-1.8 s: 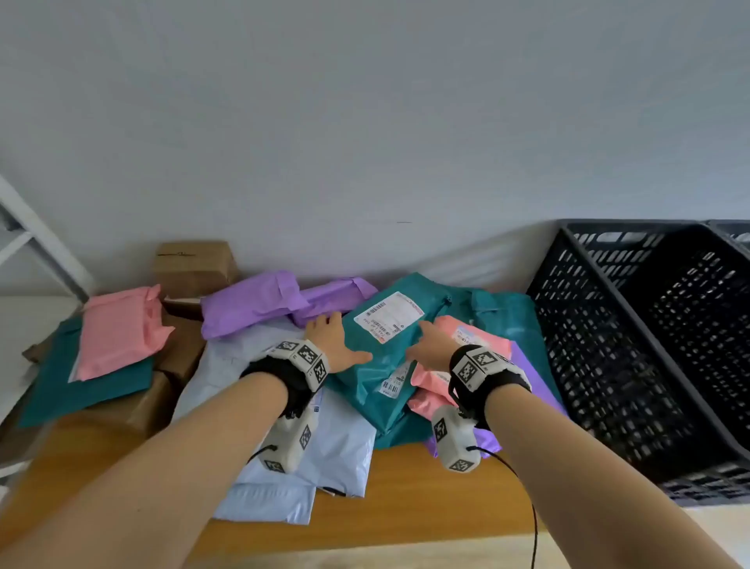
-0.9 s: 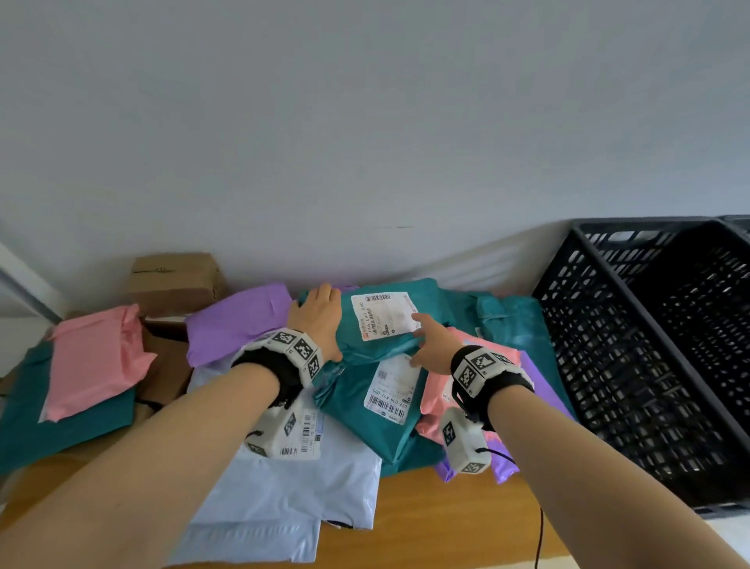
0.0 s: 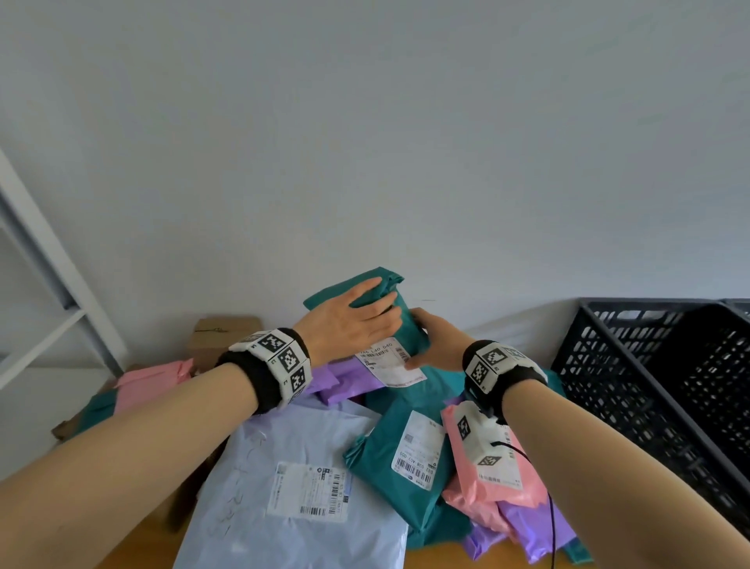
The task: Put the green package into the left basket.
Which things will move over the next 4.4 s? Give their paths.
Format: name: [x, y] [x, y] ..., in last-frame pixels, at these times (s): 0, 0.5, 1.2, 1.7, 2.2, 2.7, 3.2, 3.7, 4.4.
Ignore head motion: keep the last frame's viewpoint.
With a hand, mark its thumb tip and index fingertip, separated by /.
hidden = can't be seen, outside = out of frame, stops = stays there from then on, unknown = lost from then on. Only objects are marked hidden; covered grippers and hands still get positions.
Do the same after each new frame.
long green package: [381, 327] [396, 309] [389, 270] [383, 259] [421, 269] [602, 331] outside outside outside
left hand: [367, 313]/[386, 313] [360, 309]/[341, 261] [368, 273]/[363, 235] [365, 261]/[360, 224] [401, 270]/[399, 236] [561, 315]/[564, 276] outside outside outside
right hand: [403, 365]/[402, 318] [407, 318]/[414, 291] [425, 275]/[422, 240] [406, 266]/[413, 229] [448, 279]/[462, 241] [622, 342]/[640, 304] outside outside outside

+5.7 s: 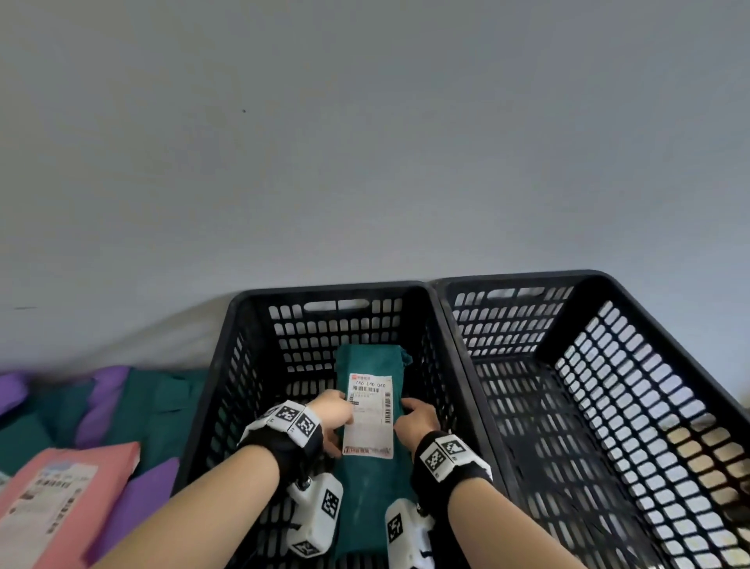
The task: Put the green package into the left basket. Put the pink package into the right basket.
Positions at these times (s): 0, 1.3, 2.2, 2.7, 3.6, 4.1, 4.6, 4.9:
long green package: [370, 436] [380, 440] [386, 459] stops
pink package with white label: [56, 504] [56, 504] [56, 504] [56, 504] [56, 504] [56, 504] [63, 512] [77, 509]
left hand: [346, 420]/[356, 409] [380, 480]/[375, 403] [357, 366]/[354, 313] outside/[79, 455] outside outside outside outside
right hand: [399, 421]/[401, 401] [372, 462]/[383, 400] [352, 366]/[379, 328] [156, 488]/[210, 401] outside outside [51, 553]/[114, 500] [59, 545]/[120, 493]

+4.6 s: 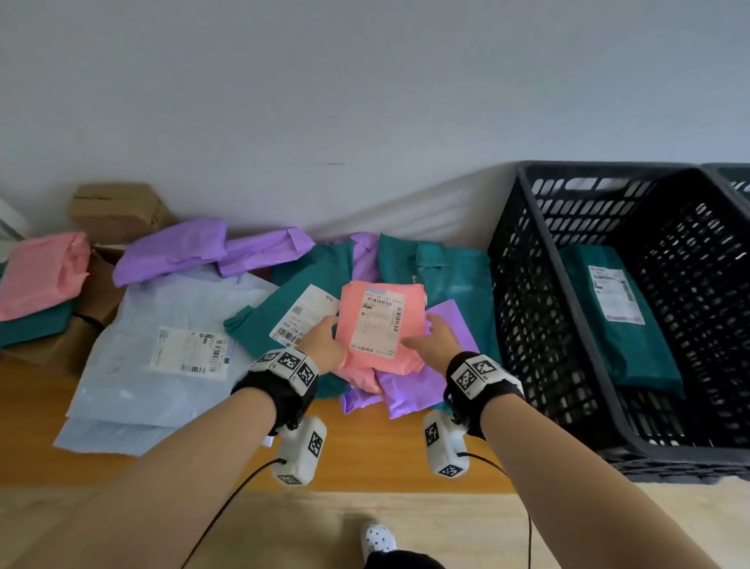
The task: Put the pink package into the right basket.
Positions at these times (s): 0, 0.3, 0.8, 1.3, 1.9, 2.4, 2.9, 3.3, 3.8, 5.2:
pink package with white label: [380, 325] [380, 328] [356, 301] [289, 218] [199, 109] [151, 62] [235, 113] [405, 166] outside outside
left hand: [345, 341]/[344, 324] [348, 337]/[344, 328] [312, 311]/[316, 297] [217, 235]/[221, 196] [105, 134]/[87, 78] [60, 93]/[28, 24] [159, 133]/[154, 83] [330, 186]/[337, 126] outside outside
right hand: [408, 341]/[428, 318] [404, 340]/[423, 316] [371, 319]/[402, 294] [302, 243]/[347, 190] [230, 145]/[267, 74] [194, 94]/[221, 20] [272, 137]/[308, 78] [448, 205]/[503, 149] outside outside

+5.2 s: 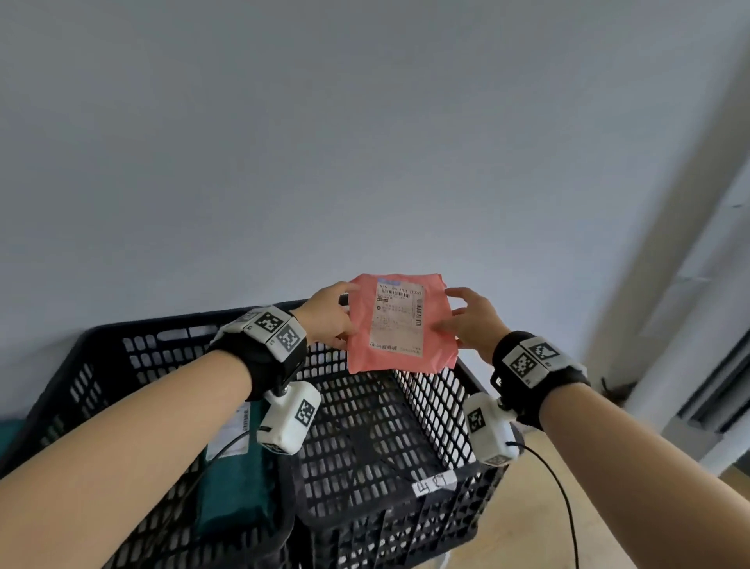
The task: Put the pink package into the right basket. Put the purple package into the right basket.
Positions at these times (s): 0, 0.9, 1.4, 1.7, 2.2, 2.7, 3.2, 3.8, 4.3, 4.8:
pink package with white label: [400, 323] [368, 356] [367, 379] [368, 385] [369, 391] [370, 394] [358, 398] stops
left hand: [355, 337]/[361, 290] [355, 356]/[346, 333] [360, 387]/[349, 363] [362, 395]/[354, 372] [367, 402]/[356, 374] [380, 412]/[359, 375] [352, 357]/[344, 342] [333, 321]/[322, 299] [140, 375]/[122, 337] outside
right hand: [436, 331]/[442, 294] [391, 355]/[394, 331] [382, 376]/[386, 355] [385, 382]/[385, 362] [379, 387]/[379, 365] [368, 395]/[375, 373] [362, 355]/[371, 340] [352, 315]/[353, 296] [198, 359]/[202, 327] outside

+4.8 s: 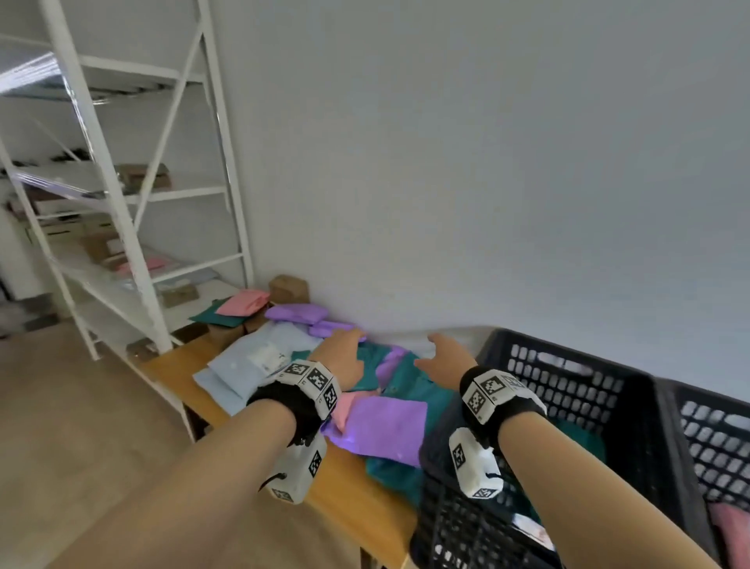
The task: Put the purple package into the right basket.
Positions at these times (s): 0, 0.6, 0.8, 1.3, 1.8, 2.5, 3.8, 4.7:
purple package with white label: [296, 313] [296, 313] [296, 313] [296, 313] [296, 313] [303, 313] [268, 280] [282, 272]
left hand: [358, 360]/[359, 334] [292, 338]/[293, 322] [281, 332]/[283, 315] [269, 325]/[275, 313] [270, 316]/[279, 306] [287, 315]/[297, 306] [250, 270]/[252, 272] [258, 259]/[265, 266]
right hand: [420, 359]/[431, 340] [338, 332]/[351, 318] [328, 320]/[339, 311] [310, 324]/[322, 316] [303, 322]/[316, 313] [314, 319]/[315, 314] [267, 282]/[288, 270] [270, 284]/[306, 269]

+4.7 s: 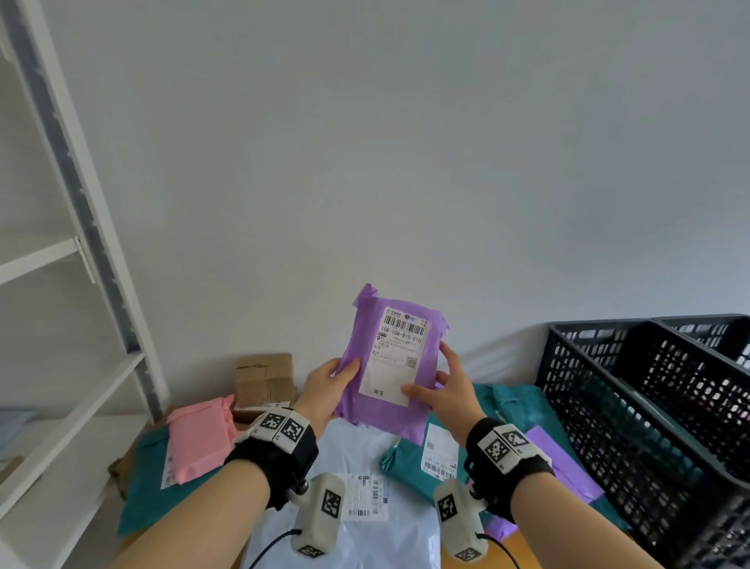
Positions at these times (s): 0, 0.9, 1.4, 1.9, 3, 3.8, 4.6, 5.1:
purple package with white label: [393, 363] [371, 355] [387, 364] [513, 428] outside outside outside outside
left hand: [359, 360]/[362, 365] [348, 369]/[338, 331] [363, 378]/[354, 342] [483, 437]/[477, 396] outside outside outside outside/[740, 358]
right hand: [403, 390]/[433, 343] [397, 373]/[411, 331] [411, 383]/[428, 341] [536, 456]/[552, 429] outside outside outside outside

